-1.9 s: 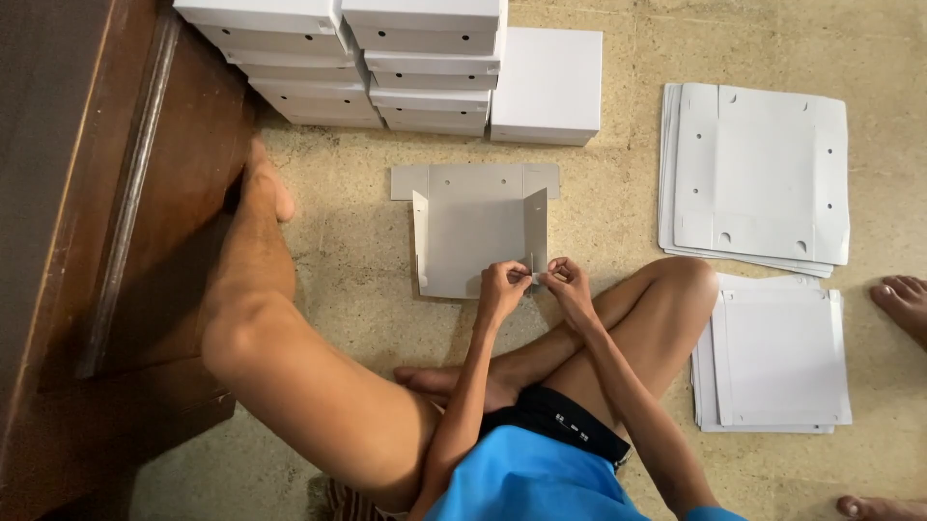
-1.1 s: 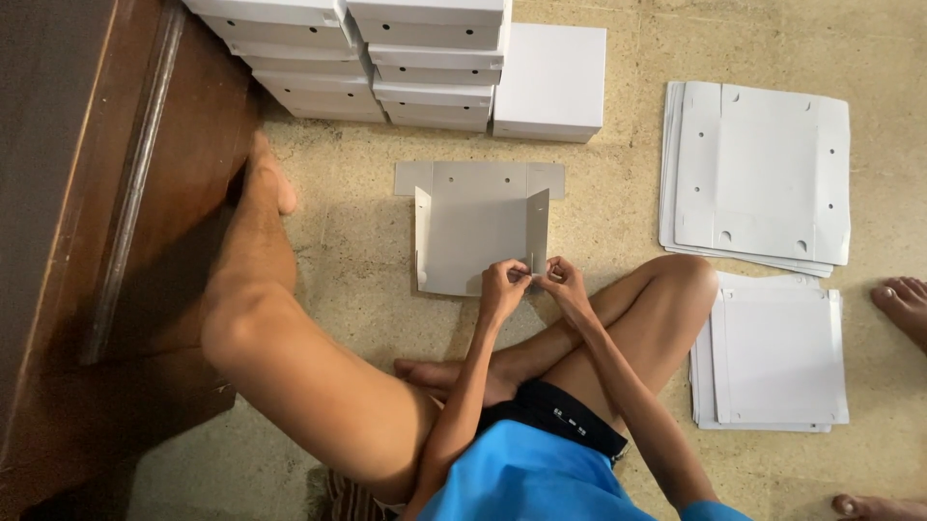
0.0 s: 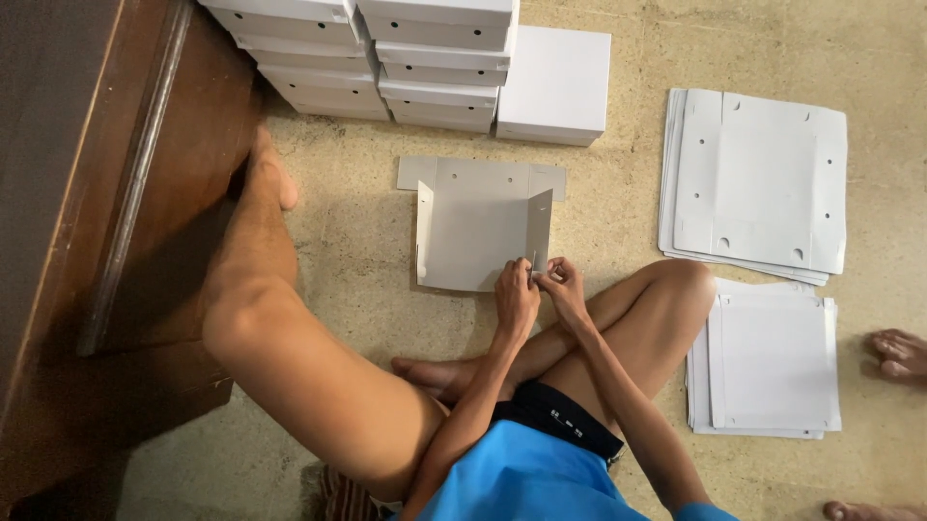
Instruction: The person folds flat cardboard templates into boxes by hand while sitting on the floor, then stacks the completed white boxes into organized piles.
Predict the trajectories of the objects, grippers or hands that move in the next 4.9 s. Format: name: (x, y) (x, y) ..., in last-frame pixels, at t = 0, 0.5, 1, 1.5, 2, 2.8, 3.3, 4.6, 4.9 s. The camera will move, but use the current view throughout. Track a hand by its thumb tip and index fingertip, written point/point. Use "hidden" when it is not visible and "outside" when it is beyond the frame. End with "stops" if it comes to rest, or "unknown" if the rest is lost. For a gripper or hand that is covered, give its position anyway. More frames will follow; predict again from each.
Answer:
left hand: (529, 282)/(530, 273) (528, 280)/(529, 269) (531, 277)/(530, 268) (524, 274)/(530, 265) (523, 288)/(529, 274) (525, 304)/(518, 272) (508, 313)/(513, 283) (512, 311)/(519, 306) (524, 287)/(518, 284)
right hand: (534, 272)/(546, 267) (535, 270)/(548, 266) (538, 270)/(548, 267) (538, 273)/(546, 268) (533, 275)/(535, 276) (576, 253)/(583, 249) (565, 259)/(570, 246) (555, 274)/(555, 262) (558, 271)/(551, 265)

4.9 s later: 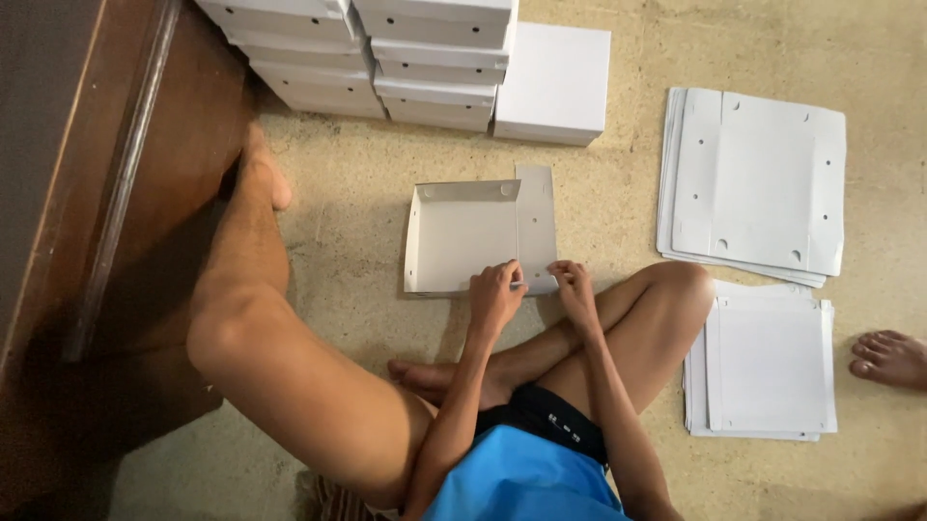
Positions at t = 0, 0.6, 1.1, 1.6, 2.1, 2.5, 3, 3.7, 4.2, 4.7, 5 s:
cardboard box base, white outside and grey inside: (469, 242) (466, 239) (471, 250) (519, 228) (526, 218) (524, 217) (526, 216) (523, 218) (518, 217) stops
left hand: (524, 289)/(518, 285) (515, 288)/(500, 276) (438, 255)/(406, 250) (469, 269)/(464, 253) (498, 295)/(467, 248) (481, 261)/(471, 250) (483, 266)/(471, 246) (487, 299)/(455, 251) (470, 299)/(467, 284) (480, 279)/(450, 257) (476, 250)/(454, 233)
right hand: (558, 271)/(550, 266) (531, 287)/(531, 278) (506, 313)/(512, 307) (499, 288)/(504, 287) (501, 283)/(500, 279) (606, 247)/(609, 245) (564, 265)/(594, 242) (599, 269)/(630, 237) (581, 284)/(596, 265) (577, 287)/(602, 243) (577, 257)/(586, 239)

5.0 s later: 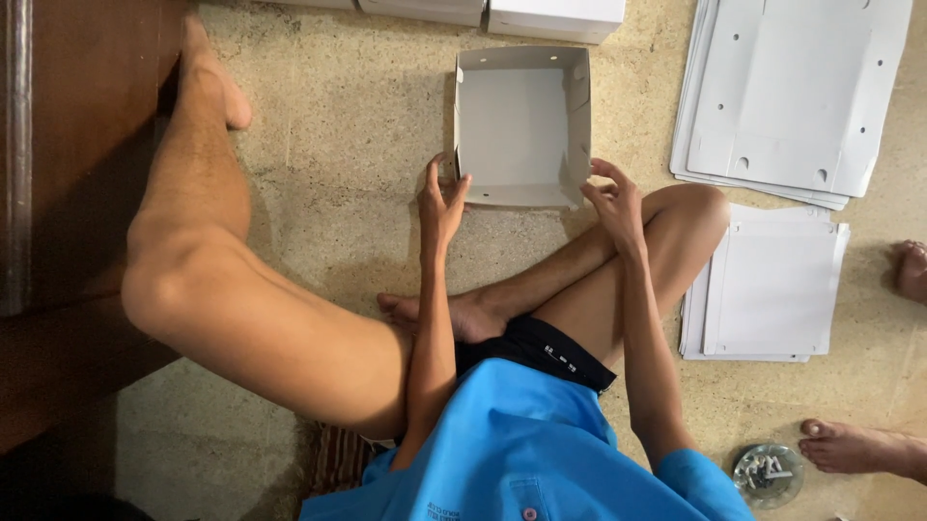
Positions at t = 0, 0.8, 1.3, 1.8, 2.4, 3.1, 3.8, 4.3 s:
left hand: (468, 176)/(443, 156) (464, 172)/(453, 160) (458, 168)/(456, 156) (472, 171)/(458, 157) (481, 211)/(452, 156) (485, 208)/(456, 155) (477, 202)/(458, 179) (466, 186)/(461, 181)
right hand: (582, 182)/(593, 160) (580, 175)/(582, 158) (579, 171)/(581, 150) (543, 206)/(583, 147) (549, 203)/(585, 147) (548, 205)/(585, 148) (502, 220)/(524, 174) (467, 201)/(470, 188)

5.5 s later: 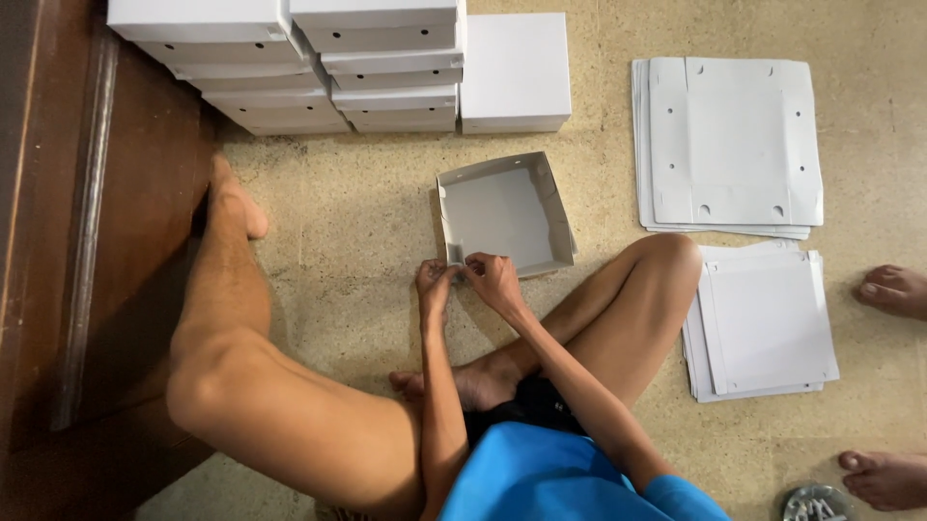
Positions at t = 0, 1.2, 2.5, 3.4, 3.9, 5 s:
left hand: (459, 265)/(445, 264) (458, 271)/(452, 266) (468, 246)/(445, 244) (568, 271)/(553, 246) (557, 267)/(551, 254) (558, 269)/(551, 250)
right hand: (462, 267)/(466, 264) (460, 268)/(462, 267) (482, 257)/(479, 248) (561, 254)/(561, 248) (567, 256)/(565, 244) (553, 260)/(559, 249)

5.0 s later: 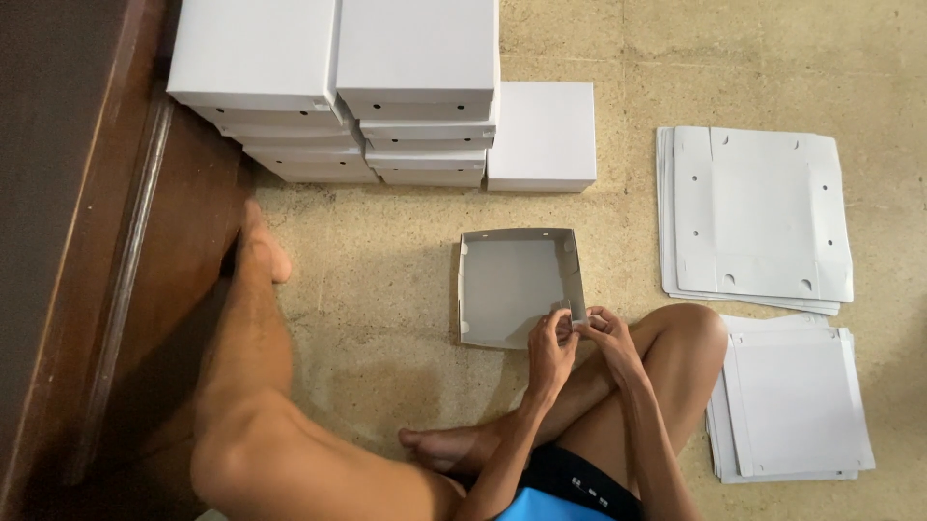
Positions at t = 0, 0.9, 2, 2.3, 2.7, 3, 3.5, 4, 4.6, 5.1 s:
cardboard box base, white outside and grey inside: (517, 289) (518, 291) (514, 292) (513, 292) (507, 293) (506, 293) (451, 267) (375, 242) stops
left hand: (577, 335)/(571, 315) (579, 339)/(574, 315) (576, 344)/(575, 316) (579, 345)/(572, 318) (573, 351)/(561, 326) (543, 362)/(545, 336) (454, 324)/(441, 313) (436, 318)/(392, 310) (430, 277)/(392, 296) (801, 369)/(804, 321)
right hand: (572, 325)/(579, 313) (574, 330)/(578, 314) (572, 330)/(574, 315) (573, 327)/(572, 318) (559, 328)/(556, 329) (561, 322)/(571, 303) (512, 295)/(521, 287) (430, 306)/(436, 291) (731, 429)/(722, 410) (764, 445)/(800, 473)

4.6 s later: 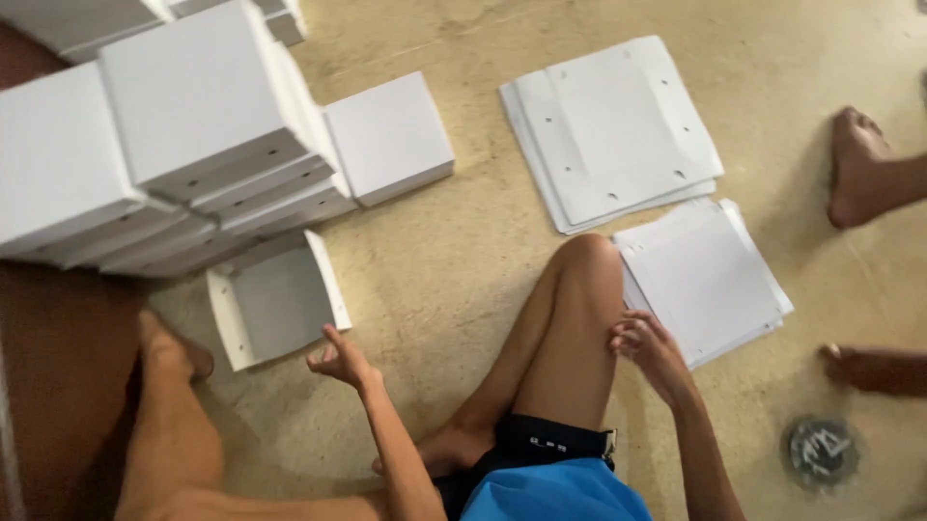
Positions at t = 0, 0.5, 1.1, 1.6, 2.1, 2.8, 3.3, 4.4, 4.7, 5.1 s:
flat white cardboard lid template: (704, 285) (704, 285) (703, 276) (751, 244) (512, 246) (442, 278) (430, 274) (437, 263) stops
left hand: (330, 325)/(310, 358) (661, 247)/(642, 207) (647, 266)/(642, 230) (659, 236)/(642, 214) (425, 299)/(411, 301) (406, 325)/(390, 323) (419, 335)/(394, 319) (417, 338)/(405, 325) (424, 338)/(422, 326) (426, 331)/(424, 328)
right hand: (635, 324)/(625, 312) (687, 320)/(727, 328) (710, 328)/(718, 335) (756, 290)/(768, 278) (564, 279)/(536, 265) (484, 319)/(473, 317) (425, 353)/(425, 337) (445, 334)/(435, 330) (448, 327)/(440, 325) (467, 329)/(468, 328)

